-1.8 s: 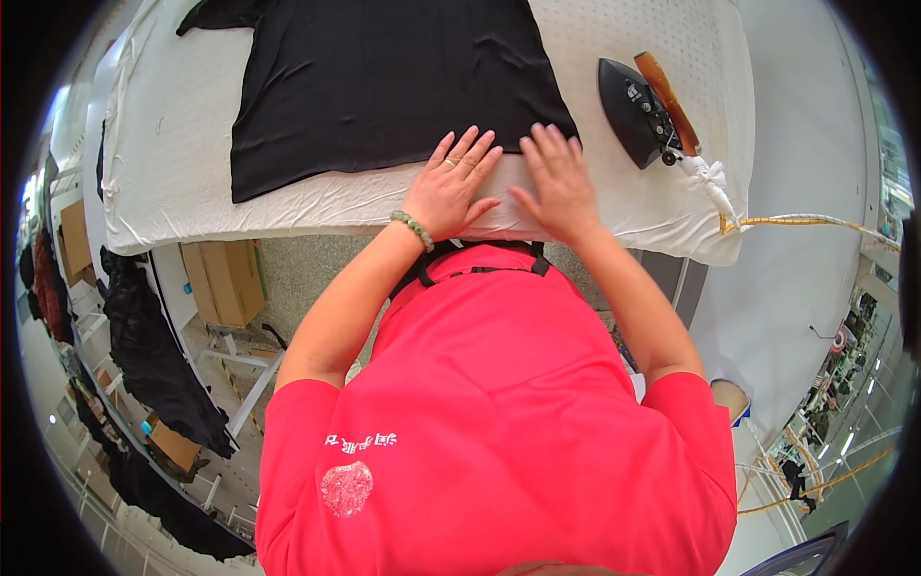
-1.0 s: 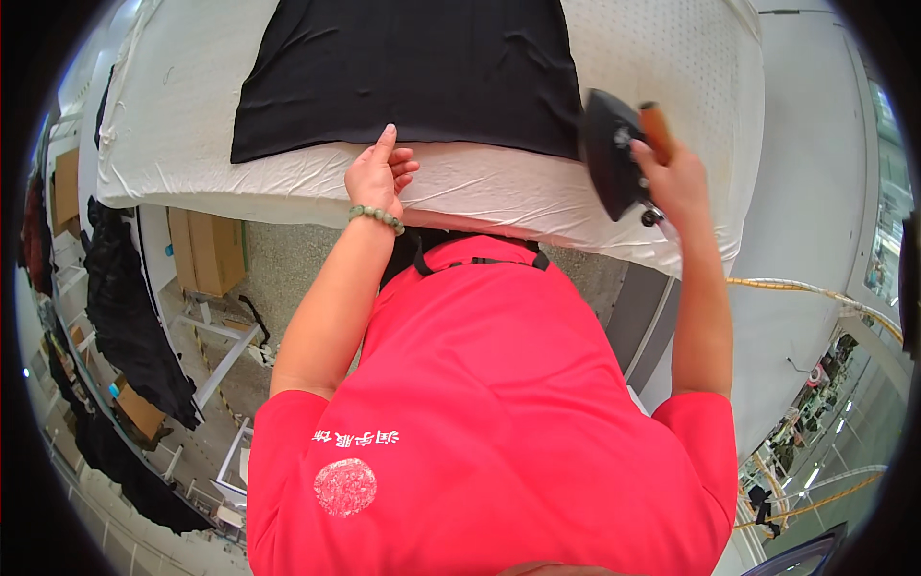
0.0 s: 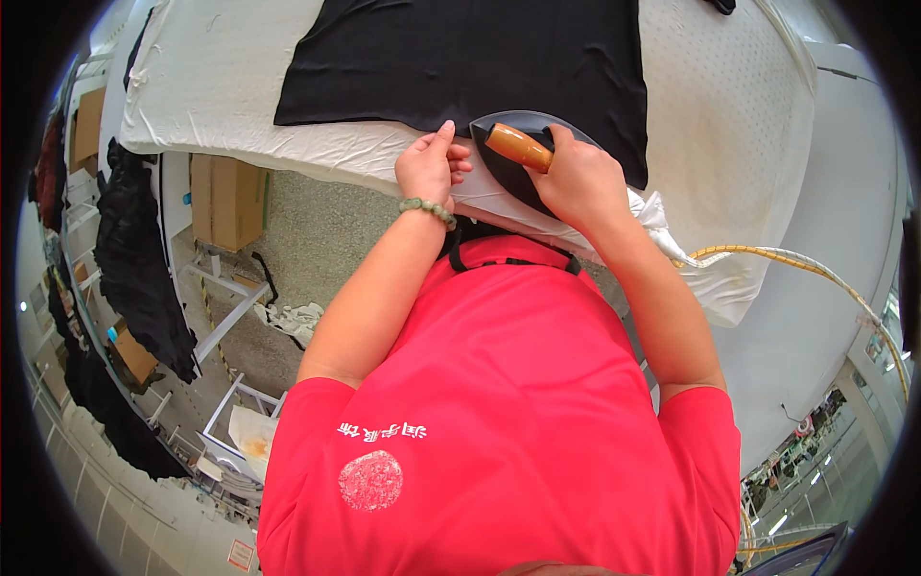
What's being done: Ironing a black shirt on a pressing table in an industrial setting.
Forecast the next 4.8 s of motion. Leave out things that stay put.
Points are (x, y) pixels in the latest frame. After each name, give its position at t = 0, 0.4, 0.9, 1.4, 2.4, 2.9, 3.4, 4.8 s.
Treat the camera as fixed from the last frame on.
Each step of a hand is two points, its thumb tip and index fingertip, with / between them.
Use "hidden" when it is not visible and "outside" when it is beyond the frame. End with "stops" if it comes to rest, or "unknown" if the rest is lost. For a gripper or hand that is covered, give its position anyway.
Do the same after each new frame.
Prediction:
black shirt: (475, 50) (476, 40) (462, 39) (454, 45) (447, 50) (447, 57) (443, 59) (436, 55)
steam iron with wooden handle: (530, 156) (511, 151) (520, 154) (428, 137) (318, 128) (453, 156) (437, 151) (476, 159)
left hand: (445, 123)/(445, 142) (283, 114)/(266, 122) (293, 106)/(285, 112) (298, 119)/(286, 130) (282, 110)/(273, 115) (294, 121)/(272, 114) (291, 121)/(271, 117) (300, 133)/(295, 112)
right hand: (533, 162)/(553, 143) (518, 159)/(537, 131) (540, 159)/(556, 123) (436, 145)/(455, 109) (308, 149)/(320, 130) (452, 169)/(476, 132) (430, 155)/(463, 120) (464, 156)/(506, 128)

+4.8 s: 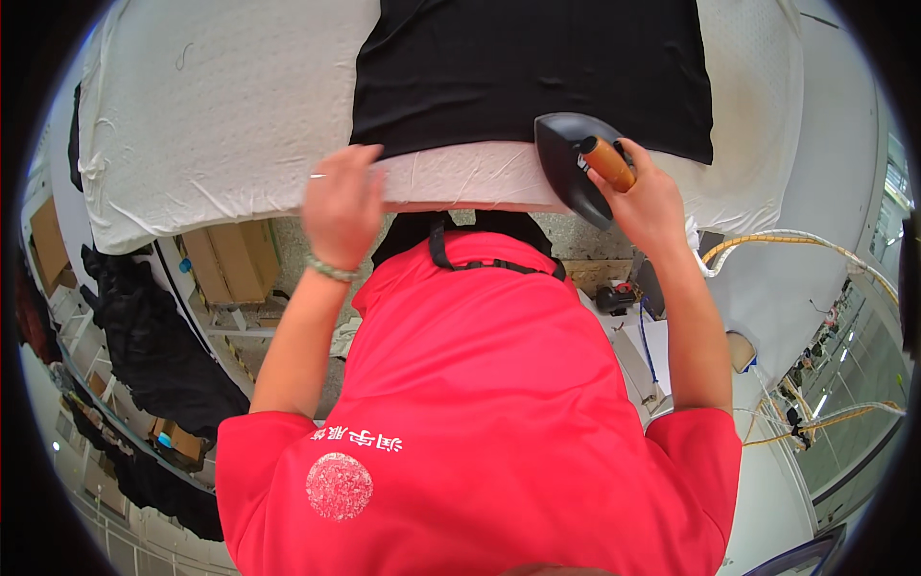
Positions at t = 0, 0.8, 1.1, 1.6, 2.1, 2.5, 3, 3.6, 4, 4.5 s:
black shirt: (532, 60) (529, 67) (531, 67) (541, 29) (541, 29) (541, 29) (554, 12) (578, 11) (592, 21) (588, 23)
steam iron with wooden handle: (587, 166) (564, 175) (604, 197) (533, 170) (715, 135) (746, 141) stops
left hand: (392, 172)/(379, 148) (441, 201)/(428, 143) (444, 204)/(430, 144) (463, 206)/(453, 143) (582, 138)/(579, 77) (592, 187)/(587, 132) outside outside outside (712, 65)/(719, 66)
right hand: (597, 173)/(624, 139) (592, 204)/(595, 164) (619, 215)/(629, 172) (559, 204)/(566, 158) (731, 138)/(735, 135) (764, 141)/(776, 137) (692, 159)/(686, 165) (695, 166)/(688, 171) (700, 175)/(695, 184) (689, 168)/(685, 181)

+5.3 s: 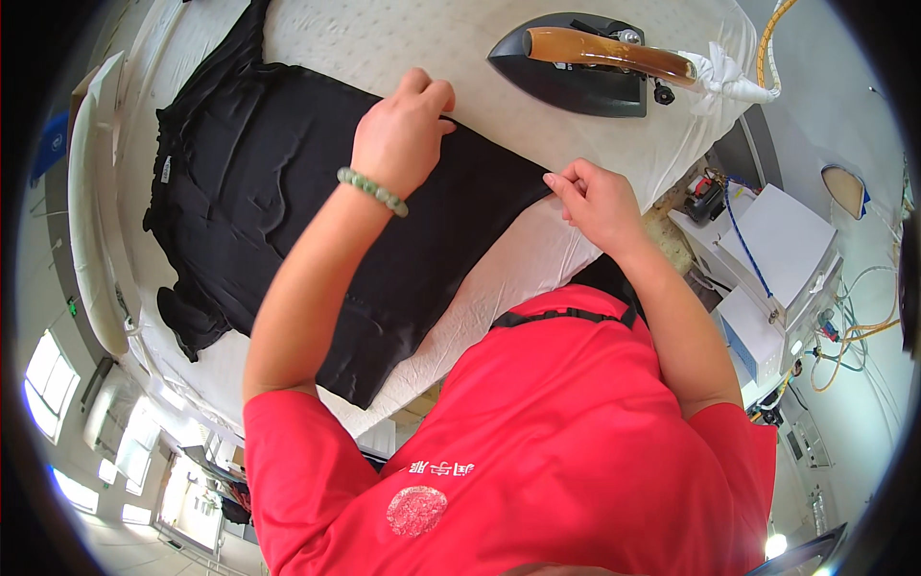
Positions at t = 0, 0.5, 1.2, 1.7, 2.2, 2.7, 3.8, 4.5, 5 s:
black shirt: (331, 209) (326, 215) (320, 216) (315, 221) (316, 210) (288, 196) (325, 280) (325, 280) (274, 322)
steam iron with wooden handle: (578, 62) (578, 62) (568, 65) (524, 169) (456, 127) (353, 50) (398, 220) (491, 41) (471, 138)
left hand: (445, 128)/(440, 116) (503, 190)/(492, 146) (525, 212)/(517, 160) (281, 74)/(277, 47) (282, 59)/(269, 62) (271, 56)/(258, 59) (400, 345)/(393, 344) (367, 398)/(360, 409) (340, 410)/(347, 404)
right hand: (550, 179)/(563, 192) (553, 174)/(561, 187) (594, 49)/(601, 13) (554, 179)/(548, 115) (484, 144)/(475, 85) (365, 23)/(401, 4) (414, 191)/(416, 142) (481, 1)/outside (543, 8)/(579, 41)

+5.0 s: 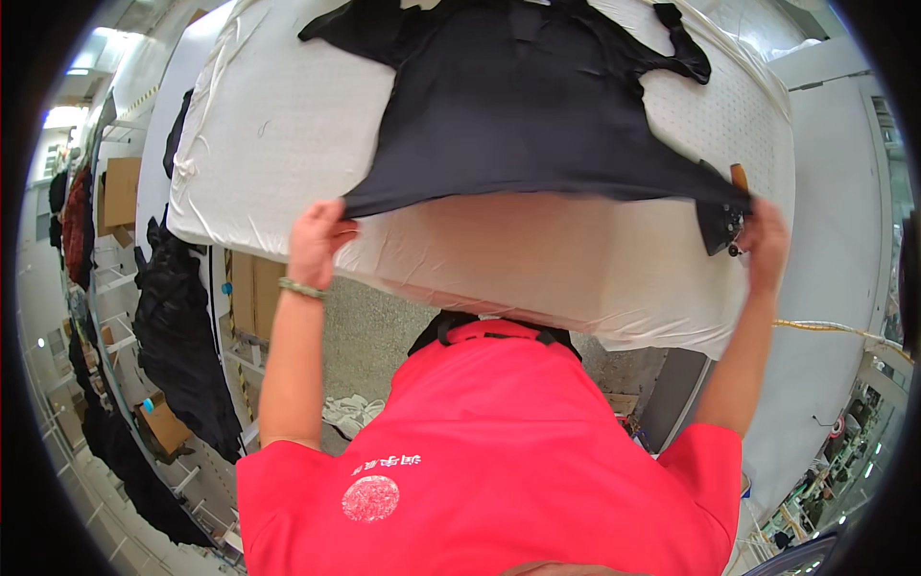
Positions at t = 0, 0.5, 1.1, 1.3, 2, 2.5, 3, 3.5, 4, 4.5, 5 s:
black shirt: (515, 108) (524, 139) (527, 148) (512, 151) (508, 171) (512, 179) (518, 177) (533, 178) (516, 162) (537, 155) (535, 129)
steam iron with wooden handle: (722, 213) (722, 213) (722, 213) (722, 213) (722, 213) (722, 213) (722, 213) (724, 201) (631, 299) (418, 208) (380, 117)
left hand: (349, 206)/(352, 214) (437, 261)/(438, 267) (416, 227)/(418, 220) (402, 97)/(401, 99) (416, 77)/(399, 81) (425, 131)/(431, 113) (426, 263)/(431, 213) (411, 261)/(402, 259) (396, 247)/(388, 249) (399, 73)/(388, 70) (396, 69)/(390, 72)
right hand: (744, 208)/(738, 229) (642, 273)/(633, 281) (447, 261)/(435, 272) (439, 259)/(427, 269) (428, 264)/(422, 274) (421, 268)/(421, 284) (696, 226)/(714, 221) (740, 202)/(764, 198) (652, 307)/(661, 318) (440, 239)/(482, 232) (417, 124)/(435, 134)

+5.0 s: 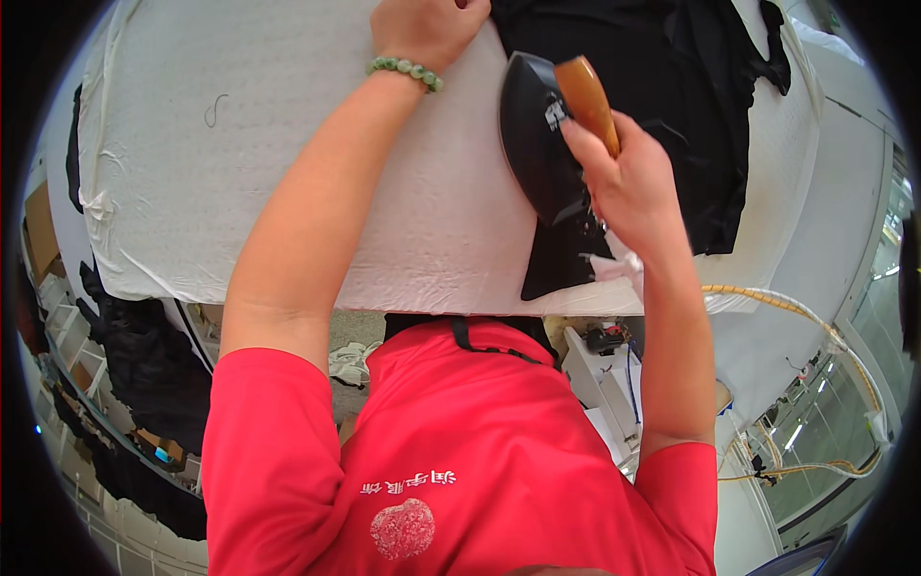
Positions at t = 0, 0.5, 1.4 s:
black shirt: (648, 115) (637, 129) (626, 113)
steam iron with wooden handle: (554, 134) (584, 192) (659, 309)
left hand: outside outside (534, 277)/(524, 272)
right hand: (570, 127)/(580, 138) (574, 231)/(600, 191) (619, 221)/(636, 206)

